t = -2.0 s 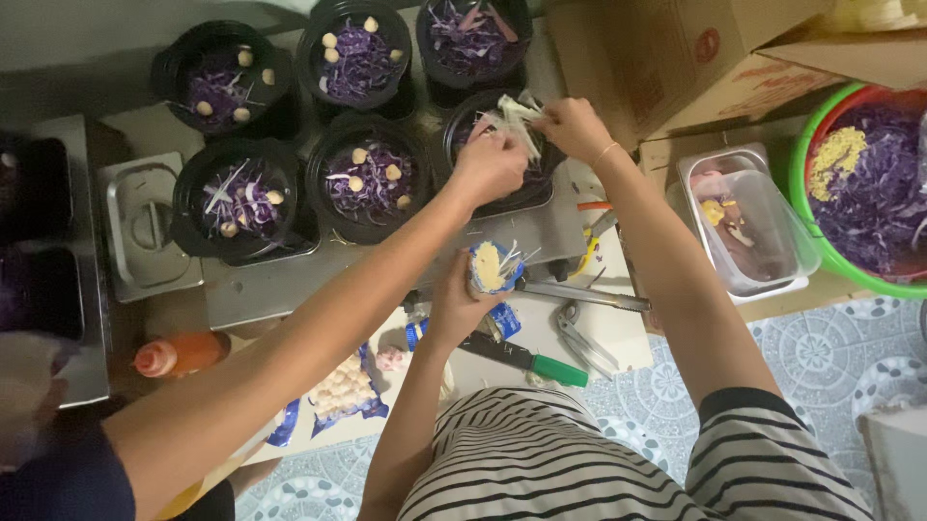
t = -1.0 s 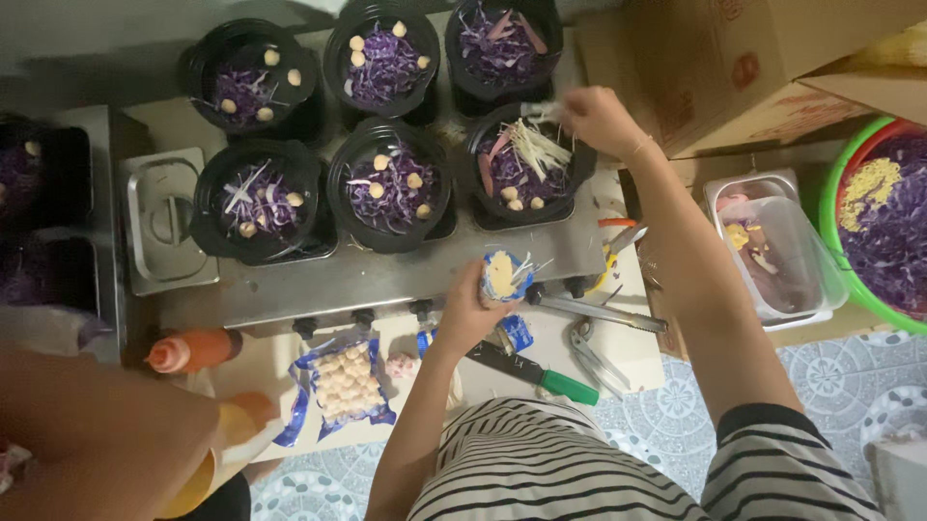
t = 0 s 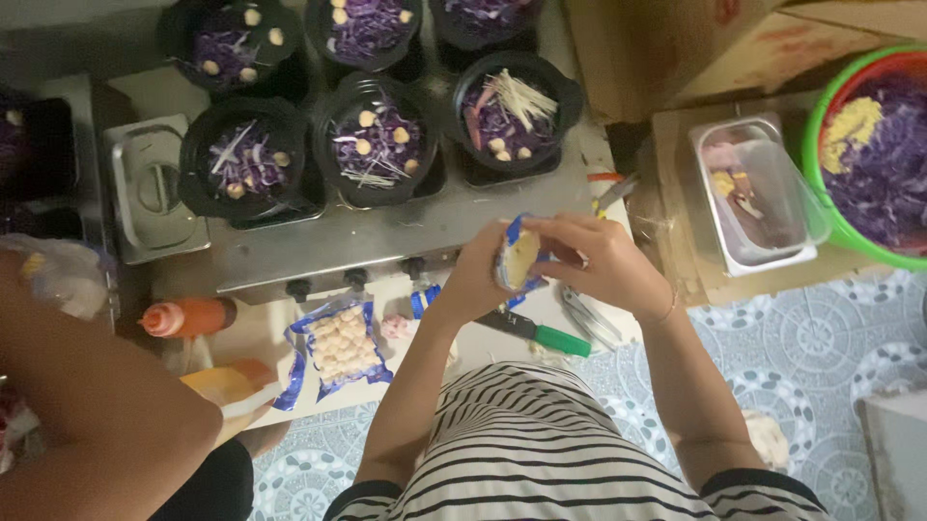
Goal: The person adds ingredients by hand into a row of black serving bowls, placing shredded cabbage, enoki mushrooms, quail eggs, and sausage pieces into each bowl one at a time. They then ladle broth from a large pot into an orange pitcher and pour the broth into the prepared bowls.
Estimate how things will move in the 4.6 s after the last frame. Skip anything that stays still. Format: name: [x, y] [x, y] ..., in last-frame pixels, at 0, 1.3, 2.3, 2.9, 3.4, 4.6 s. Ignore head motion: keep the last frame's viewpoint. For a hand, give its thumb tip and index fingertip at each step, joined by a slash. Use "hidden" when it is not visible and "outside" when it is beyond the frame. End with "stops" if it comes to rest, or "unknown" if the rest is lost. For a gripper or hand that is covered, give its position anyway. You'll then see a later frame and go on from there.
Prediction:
opened blue and clear enoki packet: [517, 256] [521, 256] [486, 215] [406, 242] [384, 236] [526, 272]
bunch of enoki mushrooms: hidden hidden [513, 189] [362, 167] [356, 162] [356, 162]
left hand: [541, 282]/[527, 231] [524, 283]/[522, 240] [485, 244]/[472, 206] [416, 254]/[398, 234] [393, 243]/[368, 218] [549, 296]/[540, 256]
right hand: [536, 273]/[527, 231] [558, 259]/[546, 248] [539, 183]/[532, 174] [400, 159]/[392, 155] [390, 162]/[381, 159] [552, 274]/[541, 255]

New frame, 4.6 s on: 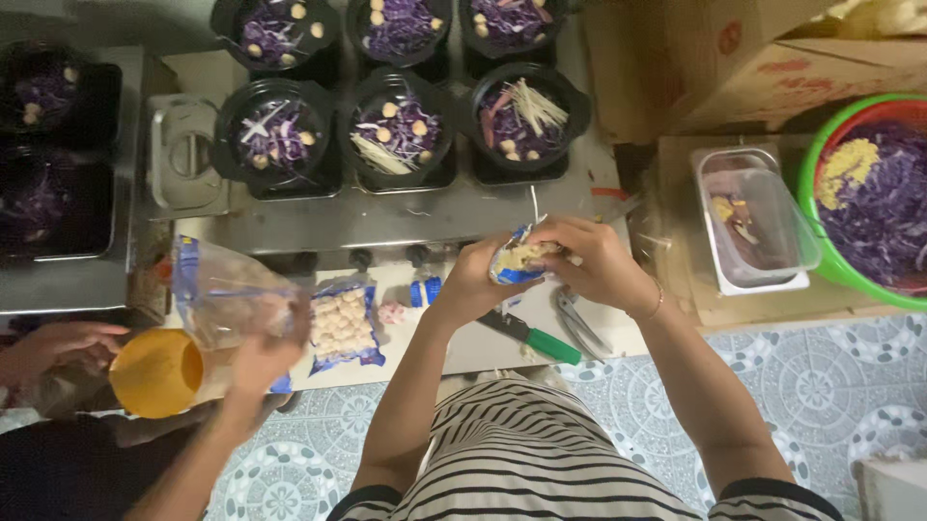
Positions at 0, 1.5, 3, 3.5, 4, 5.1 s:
opened blue and clear enoki packet: [517, 258] [408, 172] [364, 358] [410, 336] [418, 356] [441, 274]
green-handled knife: [524, 333] [524, 333] [524, 333] [512, 330] [293, 254] [259, 236]
left hand: [537, 283]/[533, 246] [421, 184]/[413, 170] [277, 381]/[301, 363] [283, 368]/[319, 360] [273, 380]/[291, 375] [451, 290]/[459, 236]
right hand: [540, 260]/[530, 240] outside [341, 375]/[328, 353] [542, 351]/[546, 333] [362, 282]/[358, 260] [447, 277]/[436, 248]

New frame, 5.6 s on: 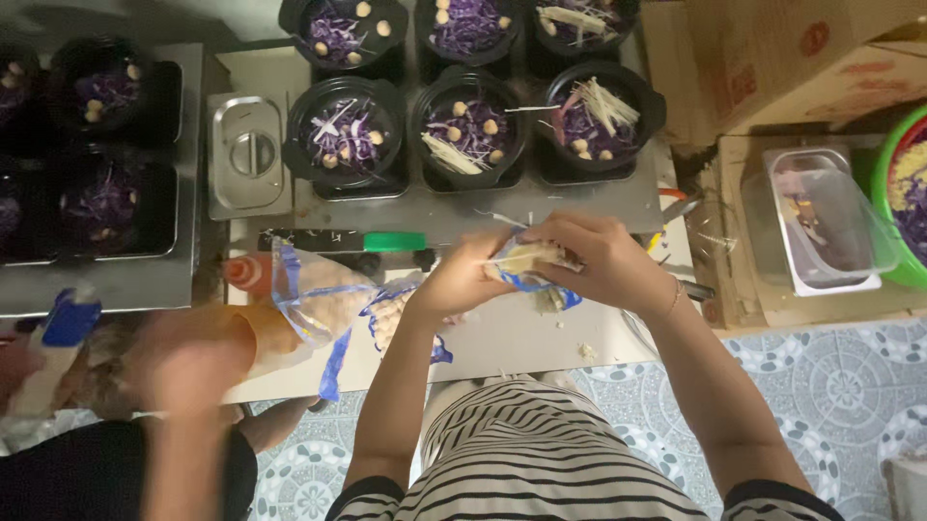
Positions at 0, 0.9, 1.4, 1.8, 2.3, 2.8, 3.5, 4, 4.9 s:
opened blue and clear enoki packet: [524, 265] [480, 218] [407, 243] [367, 209] [394, 198] [361, 197] [354, 208] [479, 211] [487, 86]
bunch of enoki mushrooms: [542, 256] [513, 187] [375, 110] [326, 105] [326, 105] [326, 105] [330, 107] stops
left hand: [521, 285]/[522, 249] [482, 240]/[485, 215] [416, 250]/[413, 241] [379, 223]/[369, 202] [412, 212]/[403, 185] [374, 211]/[372, 196] [359, 214]/[355, 202] [493, 227]/[487, 160] [494, 92]/[497, 76]
right hand: [540, 268]/[532, 242] [528, 186]/[523, 171] [403, 85]/[405, 83] [373, 138]/[370, 129] [404, 182]/[397, 171] [358, 169]/[352, 159] [370, 104]/[355, 86] [482, 222]/[467, 186] [513, 75]/[511, 57]

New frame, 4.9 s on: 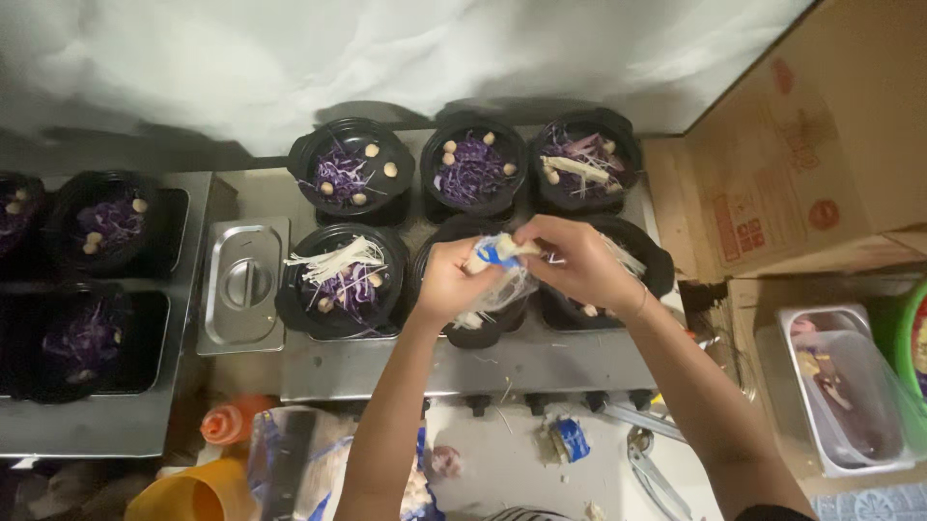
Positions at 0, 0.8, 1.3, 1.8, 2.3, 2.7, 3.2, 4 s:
opened blue and clear enoki packet: [495, 265] [466, 272] [510, 358] [534, 403] [454, 270] [302, 141] [292, 162] [553, 484]
bunch of enoki mushrooms: [523, 249] [472, 150] stops
bunch of enoki mushrooms: hidden hidden hidden hidden hidden [375, 137] [352, 165] [352, 165]
left hand: [502, 265]/[505, 250] [465, 271]/[458, 250] [491, 370]/[508, 315] [505, 435]/[511, 386] [463, 239]/[459, 227] [297, 116]/[299, 130] [286, 157]/[290, 151] [538, 471]/[547, 464]
right hand: [522, 263]/[520, 245] [511, 156]/[507, 132] [552, 347]/[537, 327] [534, 365]/[509, 363] [463, 239]/[446, 247] [382, 110]/[379, 124] [369, 147]/[367, 131] outside/[557, 491]

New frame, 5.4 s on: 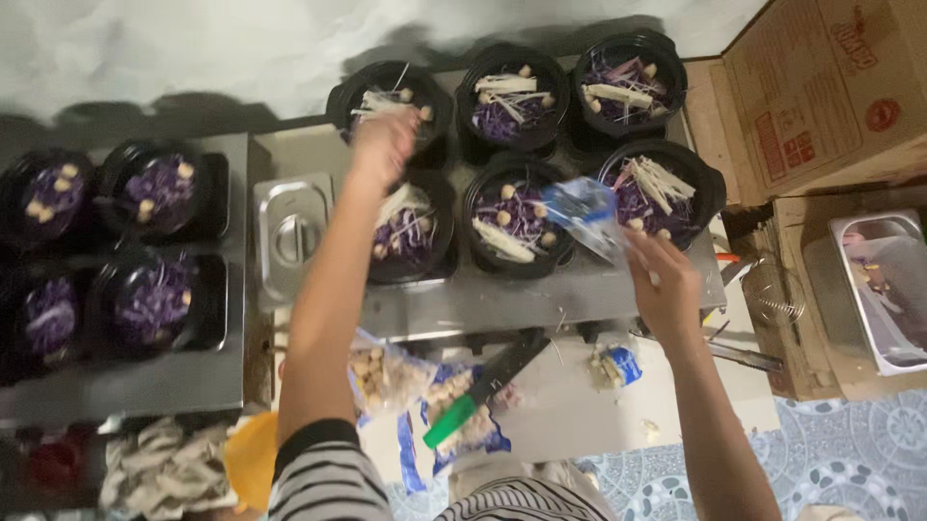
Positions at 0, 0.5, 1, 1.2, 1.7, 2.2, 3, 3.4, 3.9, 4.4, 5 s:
opened blue and clear enoki packet: [587, 214] [586, 220] [610, 268] [664, 330] [923, 410] outside outside stops
clear plastic tub: [891, 297] [891, 297] [891, 297] [891, 297] [891, 297] [866, 300] outside stops
handful of pink sausage strips: hidden hidden hidden hidden hidden hidden hidden [842, 311] [911, 269] [564, 203] [521, 219]
left hand: [408, 101]/[421, 105] [556, 189]/[573, 171] [395, 97]/[397, 79] [435, 124]/[433, 89] [701, 349]/[719, 337] [848, 311]/[817, 292] [783, 347]/[784, 337] [705, 360]/[705, 349] [680, 351]/[685, 342] [548, 337]/[550, 323] [511, 318]/[513, 305]
right hand: [630, 254]/[628, 234] [627, 257]/[625, 233] [642, 317]/[647, 300] [684, 384]/[688, 362] outside [901, 375]/[915, 359] [817, 324]/[803, 309] [822, 314]/[820, 310] [913, 274]/[897, 252] [579, 199]/[554, 178] [541, 181]/[539, 175]

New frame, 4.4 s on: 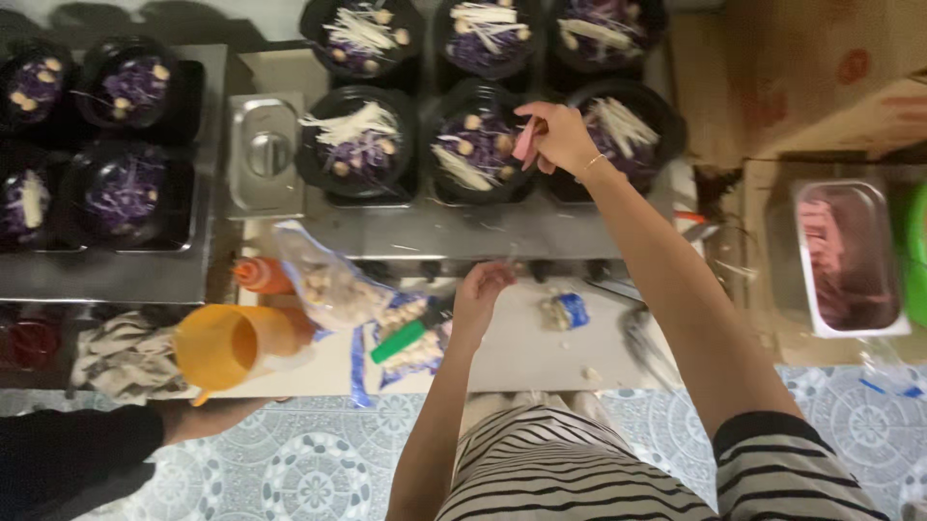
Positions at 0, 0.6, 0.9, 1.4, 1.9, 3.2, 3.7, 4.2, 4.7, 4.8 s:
handful of pink sausage strips: [526, 140] [484, 153] [484, 153] [484, 153] [484, 153] [484, 153] [484, 153] [484, 153] [484, 153] hidden
handful of pink sausage strips: hidden [533, 139] [531, 145] [390, 153] [361, 159] stops
handful of pink sausage strips: hidden hidden hidden hidden hidden [856, 282] [490, 184] [417, 142] [418, 129] [445, 136]
left hand: [502, 279]/[506, 267] [470, 259]/[474, 247] [468, 257]/[473, 246] [438, 248]/[444, 239] [542, 288]/[553, 280] [698, 355]/[705, 352] [483, 221]/[472, 197] [354, 163]/[355, 150] [336, 187]/[335, 174] [354, 187]/[352, 174]
right hand: [543, 141]/[521, 117] [508, 119]/[508, 113] [503, 133]/[505, 127] [379, 115]/[387, 113] [769, 235]/[765, 235] [860, 295]/[863, 275] [511, 172]/[507, 164] [438, 137]/[437, 132] [435, 134]/[435, 125] [464, 147]/[465, 138]

